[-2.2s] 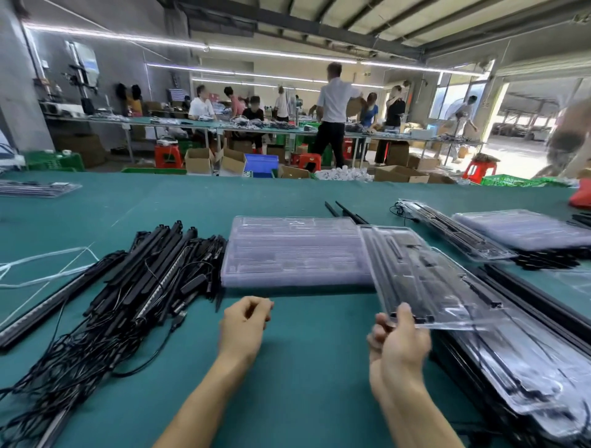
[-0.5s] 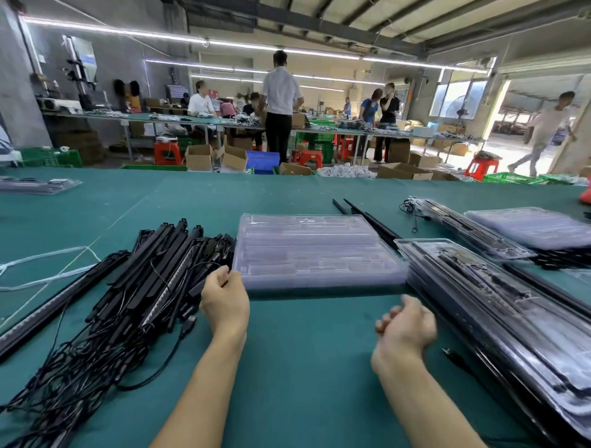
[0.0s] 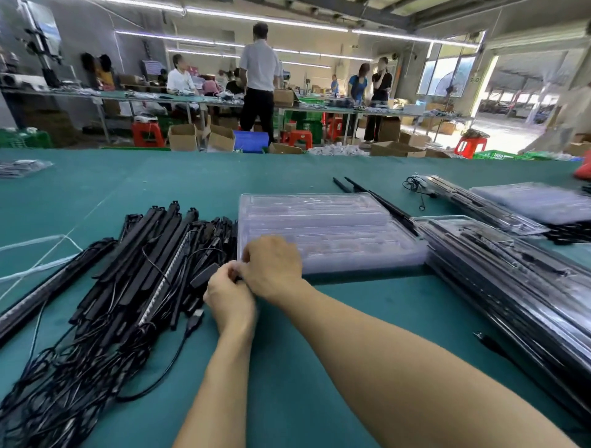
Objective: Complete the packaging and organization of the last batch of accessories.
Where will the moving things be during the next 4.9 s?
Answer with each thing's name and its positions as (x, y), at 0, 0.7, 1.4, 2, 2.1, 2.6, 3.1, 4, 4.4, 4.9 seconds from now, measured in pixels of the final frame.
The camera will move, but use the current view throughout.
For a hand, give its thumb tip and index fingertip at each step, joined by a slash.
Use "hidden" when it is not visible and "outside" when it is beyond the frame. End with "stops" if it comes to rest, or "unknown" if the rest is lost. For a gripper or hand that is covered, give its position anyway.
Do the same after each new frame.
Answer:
stack of empty clear clamshells: (328, 233) (327, 232) (309, 237) (328, 229) (327, 231) (324, 236) (331, 233) (321, 228) (328, 223) (322, 231)
single clear clamshell tray: (328, 226) (327, 226) (327, 187) (331, 225) (332, 228) (331, 209) (327, 214) (319, 167) (328, 145) (332, 220)
left hand: (240, 279)/(249, 274) (239, 271)/(244, 268) (246, 262)/(250, 260) (276, 262)/(259, 270) (282, 265)/(259, 275) (282, 266)/(258, 280) (285, 268)/(258, 282) (297, 265)/(257, 284) (296, 266)/(255, 283) (293, 271)/(253, 282)
right hand: (240, 257)/(248, 256) (251, 257)/(252, 258) (292, 128)/(291, 139) (321, 253)/(321, 246) (345, 245)/(337, 239) (375, 190)/(376, 197) (361, 195)/(366, 196) (329, 163)/(345, 178) (349, 133)/(360, 150) (315, 210)/(331, 211)

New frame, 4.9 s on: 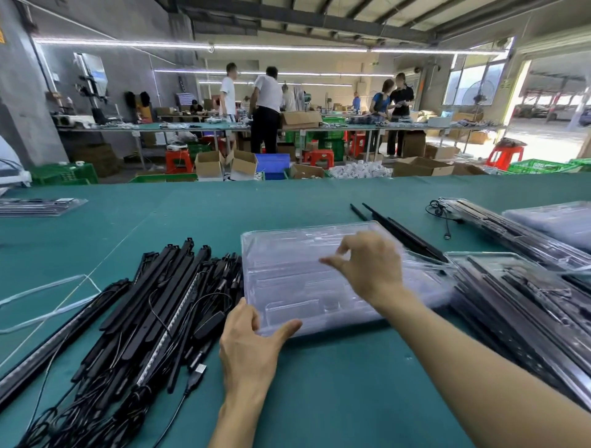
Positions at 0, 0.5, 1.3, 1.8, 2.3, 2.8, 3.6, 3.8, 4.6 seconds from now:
stack of empty clear clamshells: (328, 282) (337, 286) (331, 294) (332, 298) (327, 298) (326, 301) (332, 300) (327, 304) (313, 289)
single clear clamshell tray: (342, 263) (337, 275) (336, 278) (332, 280) (324, 286) (321, 295) (329, 287) (330, 273) (342, 218)
left hand: (299, 321)/(256, 334) (286, 331)/(247, 339) (247, 320)/(245, 319) (226, 326)/(228, 320) (219, 328)/(223, 318) (223, 335)/(235, 328) (289, 337)/(287, 311) (324, 321)/(315, 285) (361, 293)/(335, 265)
right hand: (323, 253)/(341, 253) (343, 313)/(342, 310) (316, 283)/(340, 289) (374, 286)/(383, 287) (413, 293)/(411, 295) (419, 311)/(413, 316) (395, 265)/(392, 281) (375, 261)/(409, 249) (354, 216)/(339, 212)

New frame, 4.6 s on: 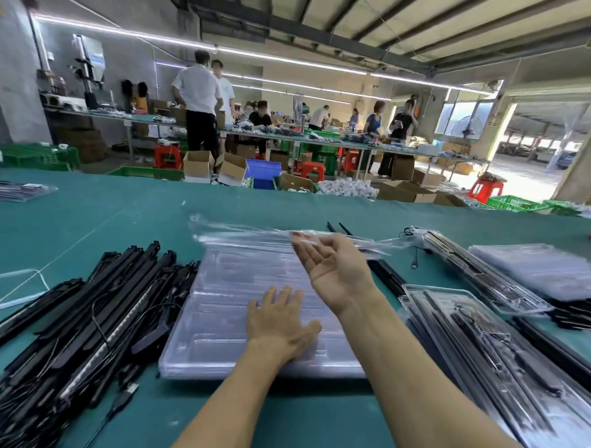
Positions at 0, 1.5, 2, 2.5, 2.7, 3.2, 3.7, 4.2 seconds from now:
stack of empty clear clamshells: (268, 309) (285, 319) (284, 325) (287, 319) (289, 304) (285, 285) stops
single clear clamshell tray: (300, 243) (322, 288) (291, 310) (291, 303) (293, 293) (273, 275) (250, 326) (238, 367)
left hand: (317, 317)/(297, 285) (313, 369)/(307, 372) (260, 383)/(241, 397) (263, 372)/(255, 380) (280, 369)/(269, 342) (285, 345)/(270, 314) (245, 425)/(213, 425) (261, 351)/(251, 327)
right hand: (312, 242)/(298, 237) (327, 319)/(328, 316) (302, 360)/(295, 362) (312, 347)/(300, 356) (310, 331)/(300, 341) (312, 271)/(295, 287) (283, 367)/(268, 387) outside

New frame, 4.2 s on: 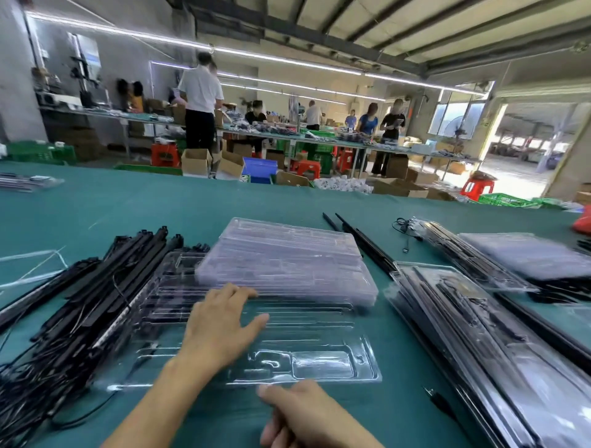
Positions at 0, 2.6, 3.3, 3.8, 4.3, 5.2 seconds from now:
single clear clamshell tray: (249, 323) (275, 339) (273, 336) (268, 348) (287, 343) (287, 343)
black rod: hidden (359, 240) (387, 197) (261, 262) (287, 321) (284, 343)
left hand: (269, 313)/(258, 295) (297, 367)/(272, 343) (300, 366)/(273, 344) (288, 342)/(269, 338) (211, 313)/(220, 300) (171, 311)/(181, 298)
right hand: (257, 388)/(264, 436) (372, 261)/(374, 254) (367, 216)/(371, 207) (230, 250)/(241, 244) (223, 306)/(225, 297) (233, 334)/(213, 330)

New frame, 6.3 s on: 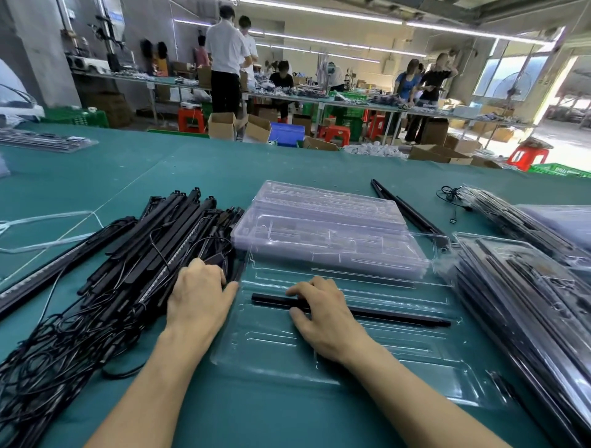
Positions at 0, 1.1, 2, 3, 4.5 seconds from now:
single clear clamshell tray: (349, 309) (332, 315) (346, 311) (337, 313) (322, 317)
black rod: (351, 312) (330, 318) (347, 313) (333, 317) (330, 325)
short black spike: hidden hidden (215, 259) (237, 233) (376, 348)
left hand: (235, 277)/(222, 284) (202, 276)/(192, 272) (224, 273)/(210, 277) (242, 243)/(232, 240) (195, 275)/(210, 258)
right hand: (291, 304)/(284, 289) (275, 307)/(262, 296) (289, 302)/(277, 293) (273, 308)/(261, 296) (375, 344)/(365, 337)

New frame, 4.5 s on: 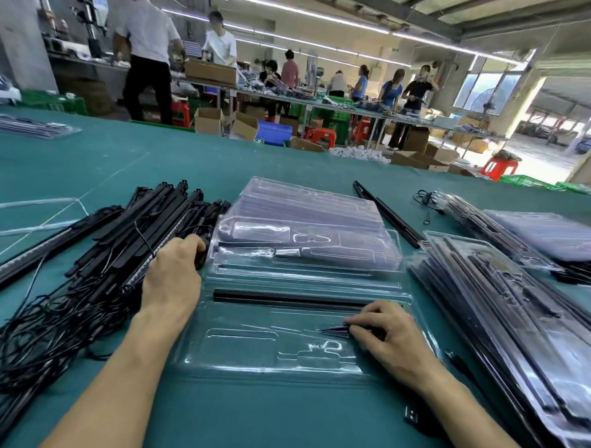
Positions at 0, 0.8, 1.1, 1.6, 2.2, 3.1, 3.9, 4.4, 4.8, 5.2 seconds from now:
short black spike: (351, 332) (343, 334) (346, 332) (345, 327) (346, 327) (363, 353) stops
black LED light bar with cable: hidden hidden (122, 229) (128, 223) (159, 200) (389, 262) (446, 242) (271, 261) (398, 235) (458, 224)
left hand: (183, 262)/(198, 247) (189, 259)/(208, 253) (200, 252)/(209, 253) (143, 231)/(118, 225) (160, 208)/(145, 202) (319, 275)/(337, 249) (201, 250)/(168, 283) (252, 270)/(251, 265) (270, 303)/(259, 281) (257, 261)/(213, 288)
right hand: (350, 328)/(341, 322) (353, 338)/(332, 332) (339, 327)/(334, 324) (323, 326)/(325, 316) (323, 325)/(323, 318) (354, 250)/(338, 259) (431, 220)/(435, 219) (246, 281)/(243, 257) (361, 220)/(364, 229) (422, 204)/(422, 214)

